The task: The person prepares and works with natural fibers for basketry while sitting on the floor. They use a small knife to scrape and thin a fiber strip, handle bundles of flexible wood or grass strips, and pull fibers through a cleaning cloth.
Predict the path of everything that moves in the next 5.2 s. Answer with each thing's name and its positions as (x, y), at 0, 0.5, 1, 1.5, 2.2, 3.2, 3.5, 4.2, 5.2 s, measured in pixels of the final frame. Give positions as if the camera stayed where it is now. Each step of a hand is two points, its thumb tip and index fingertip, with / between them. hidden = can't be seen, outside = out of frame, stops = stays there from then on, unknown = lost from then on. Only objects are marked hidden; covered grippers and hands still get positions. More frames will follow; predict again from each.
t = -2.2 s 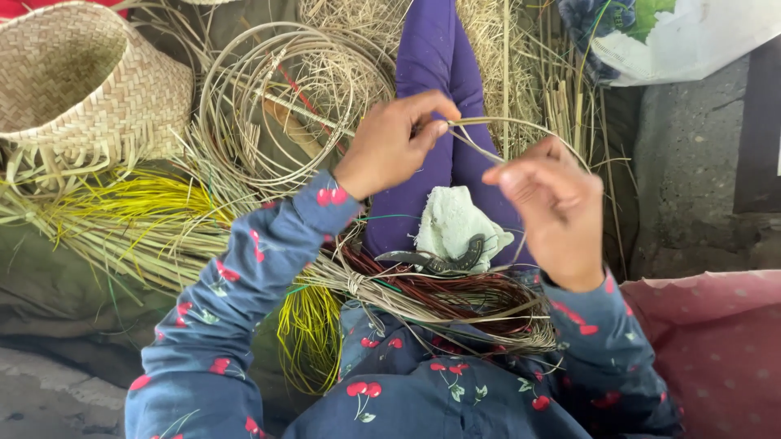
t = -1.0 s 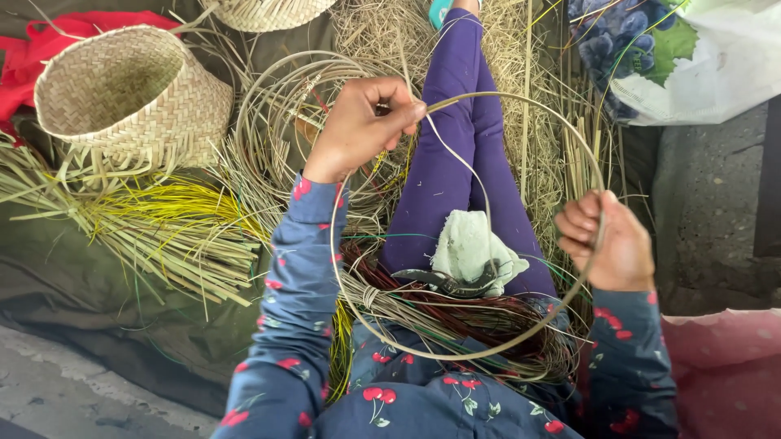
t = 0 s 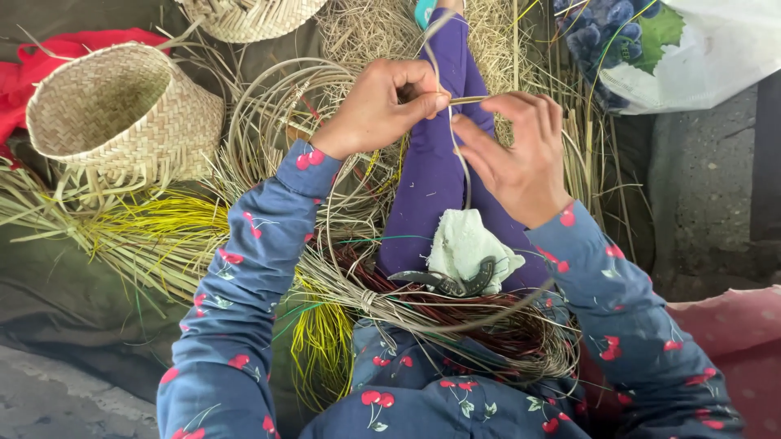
thin cane hoop: (445, 215) (466, 240) (455, 244) (432, 253) (430, 245) stops
thin pale binding fiber strip: (453, 128) (449, 135) (448, 112) (441, 133) (417, 144) (413, 140) (406, 139) (425, 140) (402, 133)
left hand: (447, 97)/(426, 111) (455, 135)/(442, 153) (448, 144)/(446, 150) (446, 158)/(453, 169) (428, 156)/(444, 158) (416, 159)/(448, 151) (411, 162)/(436, 172) (431, 168)/(462, 165) (417, 147)/(441, 133)
right hand: (459, 137)/(461, 120) (488, 118)/(452, 136) (489, 165)/(502, 170) (476, 167)/(471, 167) (473, 184)/(474, 167) (485, 126)/(458, 127) (476, 170)/(467, 165) (476, 170)/(482, 148) (460, 158)/(458, 140)

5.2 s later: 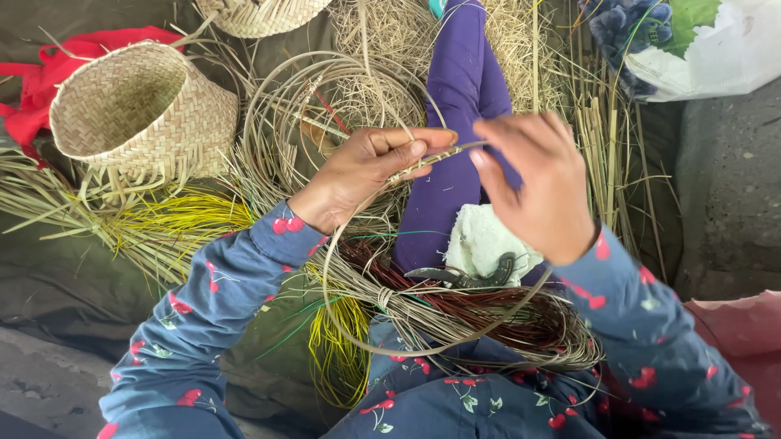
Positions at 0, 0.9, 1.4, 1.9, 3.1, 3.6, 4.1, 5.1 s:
thin cane hoop: (444, 249) (466, 246) (477, 248) (474, 239) (447, 195) (403, 196) (448, 182) (467, 181)
thin pale binding fiber strip: (409, 134) (436, 197) (455, 179) (429, 206) (538, 121) (692, 144) (468, 306) (479, 226)
left hand: (424, 148)/(449, 133) (429, 156)/(460, 146) (431, 154)/(453, 147) (427, 131)/(449, 116) (538, 158)/(568, 139) (504, 145)/(504, 115) (437, 256)/(440, 242) (450, 248)/(447, 251)
right hand: (468, 159)/(467, 140) (410, 253)/(407, 258) (448, 141)/(446, 159) (419, 256)/(413, 257) (550, 116)/(530, 126) (575, 151)/(565, 141) (449, 252)/(441, 253) (454, 250)/(452, 241)

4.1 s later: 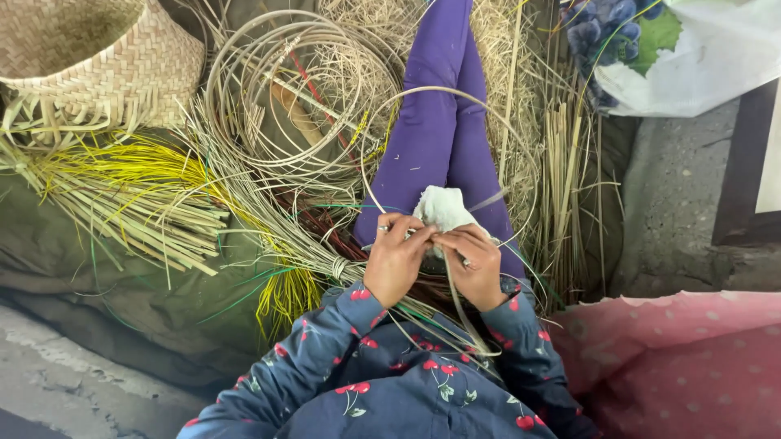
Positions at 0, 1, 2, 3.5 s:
thin cane hoop: (449, 167) (466, 169) (462, 164) (449, 172)
thin pale binding fiber strip: (455, 293) (472, 215) (435, 234) (445, 251)
left hand: (428, 240)/(433, 227) (441, 235)/(437, 238) (429, 222)/(427, 224) (416, 268)/(411, 268)
right hand: (442, 237)/(435, 237) (445, 237)/(444, 228) (443, 245)/(434, 239) (501, 210)/(496, 219)

